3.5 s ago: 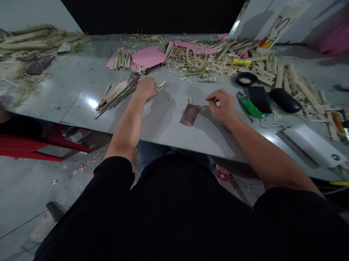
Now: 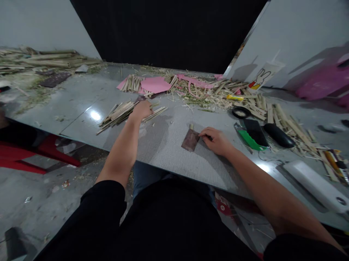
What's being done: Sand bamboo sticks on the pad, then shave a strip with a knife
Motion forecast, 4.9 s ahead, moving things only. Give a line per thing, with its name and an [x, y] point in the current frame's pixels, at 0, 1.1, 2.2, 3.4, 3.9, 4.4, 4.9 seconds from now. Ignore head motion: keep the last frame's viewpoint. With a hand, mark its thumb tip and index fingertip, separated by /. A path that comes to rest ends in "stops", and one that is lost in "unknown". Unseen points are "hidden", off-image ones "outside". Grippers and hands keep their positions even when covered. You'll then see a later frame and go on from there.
bunch of thin bamboo sticks: [146, 110] [148, 98] [149, 102] [150, 102] [154, 113] stops
left hand: [151, 114]/[151, 110] [156, 97]/[155, 98] [159, 103]/[155, 100] [156, 95]/[155, 98] [154, 99]/[156, 99] [128, 97]/[129, 99] [130, 114]/[129, 112]

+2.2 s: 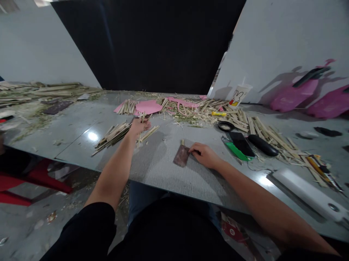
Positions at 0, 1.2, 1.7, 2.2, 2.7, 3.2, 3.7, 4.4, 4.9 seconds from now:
bunch of thin bamboo sticks: [143, 122] [144, 122] [147, 132] stops
left hand: [152, 122]/[149, 120] [148, 116]/[148, 119] [147, 119]/[149, 119] [124, 119]/[124, 120] [125, 133]/[124, 132] [119, 128]/[119, 128] [123, 133]/[121, 132] [120, 130]/[121, 129] [115, 131]/[115, 131]

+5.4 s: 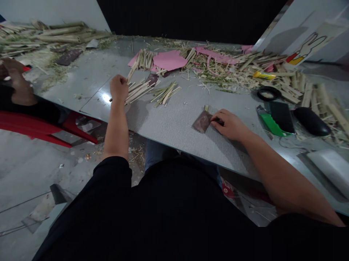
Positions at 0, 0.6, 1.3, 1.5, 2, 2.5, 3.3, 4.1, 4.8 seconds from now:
wide pale bamboo strip: [131, 73] [126, 77] [138, 95] stops
green bamboo strip: hidden hidden [128, 83] [122, 76] [129, 76] [138, 73] [208, 102] [211, 121] [216, 119]
green utility knife: [272, 123] [272, 123] [272, 123] [272, 123] [272, 123] [272, 123] [260, 117] [263, 128] [263, 128]
left hand: [127, 78]/[128, 81] [116, 76]/[122, 82] [127, 85]/[127, 88] [121, 76]/[123, 79] [129, 74]/[130, 77] [136, 72]/[136, 72] [207, 104]/[204, 103] [215, 117]/[208, 119] [219, 115]/[212, 117]
right hand: [210, 123]/[210, 123] [211, 123]/[211, 123] [210, 123]/[211, 123] [210, 123]/[211, 123] [211, 123]/[210, 122] [211, 121]/[206, 118] [254, 118]/[252, 119] [269, 117]/[287, 124] [268, 113]/[278, 115]

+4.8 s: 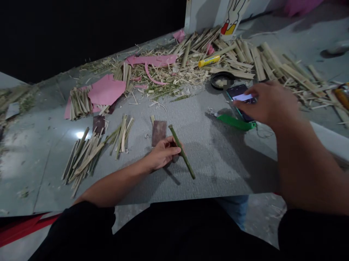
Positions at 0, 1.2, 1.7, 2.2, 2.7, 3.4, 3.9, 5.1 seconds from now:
green bamboo strip: [182, 152] [188, 142] [176, 148] [167, 152] [167, 154] [170, 151] stops
green utility knife: [233, 121] [201, 137] [204, 137] [189, 148] [193, 153] [197, 155] [195, 155] [196, 152]
left hand: [182, 150]/[178, 147] [183, 146]/[180, 148] [183, 142]/[182, 134] [171, 143]/[170, 141] [178, 143]/[169, 143] [189, 147]/[171, 148] [187, 146]/[170, 148] [184, 146]/[173, 150]
right hand: [229, 106]/[239, 101] [185, 142]/[187, 143] [195, 121]/[193, 137] [176, 138]/[183, 147] [178, 146]/[182, 152] [178, 149]/[186, 153] [177, 146]/[184, 153] [180, 137]/[186, 148]

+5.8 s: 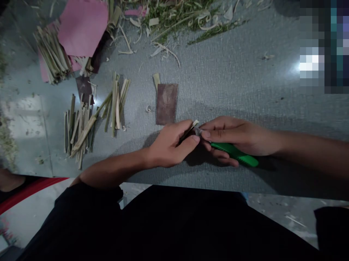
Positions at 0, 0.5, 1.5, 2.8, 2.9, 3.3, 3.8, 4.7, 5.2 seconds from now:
green bamboo strip: [184, 136] [189, 133] [190, 132] [189, 132] [190, 131] [189, 130] [173, 142] [176, 146] hidden
green utility knife: [228, 149] [226, 150] [226, 149] [223, 151] [222, 151] [219, 150] [224, 144] [216, 135] [224, 154]
left hand: [202, 136]/[185, 142] [217, 135]/[195, 143] [216, 135]/[194, 143] [218, 136]/[195, 145] [218, 137]/[195, 145] [213, 133]/[188, 142] [195, 128]/[185, 136] [198, 135]/[184, 143] unknown
right hand: [195, 136]/[210, 150] [194, 133]/[209, 148] [191, 134]/[209, 146] [189, 133]/[207, 147] [189, 133]/[206, 147] [191, 122]/[204, 140] [196, 121]/[205, 137] [199, 131]/[204, 140] [189, 139]/[202, 139]

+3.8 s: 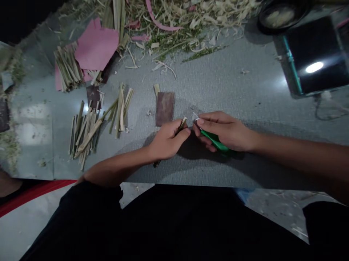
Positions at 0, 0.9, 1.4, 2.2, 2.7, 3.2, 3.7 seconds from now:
green bamboo strip: [171, 141] [174, 144] hidden [163, 187] [181, 150] stops
green utility knife: [213, 138] [207, 132] [215, 149] hidden hidden hidden hidden
black smartphone: [316, 57] [316, 57] [316, 57] [316, 57] [316, 57] [317, 46] [318, 34]
right hand: [189, 119]/[198, 135] [192, 128]/[198, 139] [184, 135]/[196, 138] [280, 66]/[328, 52] [277, 67]/[324, 40] unknown

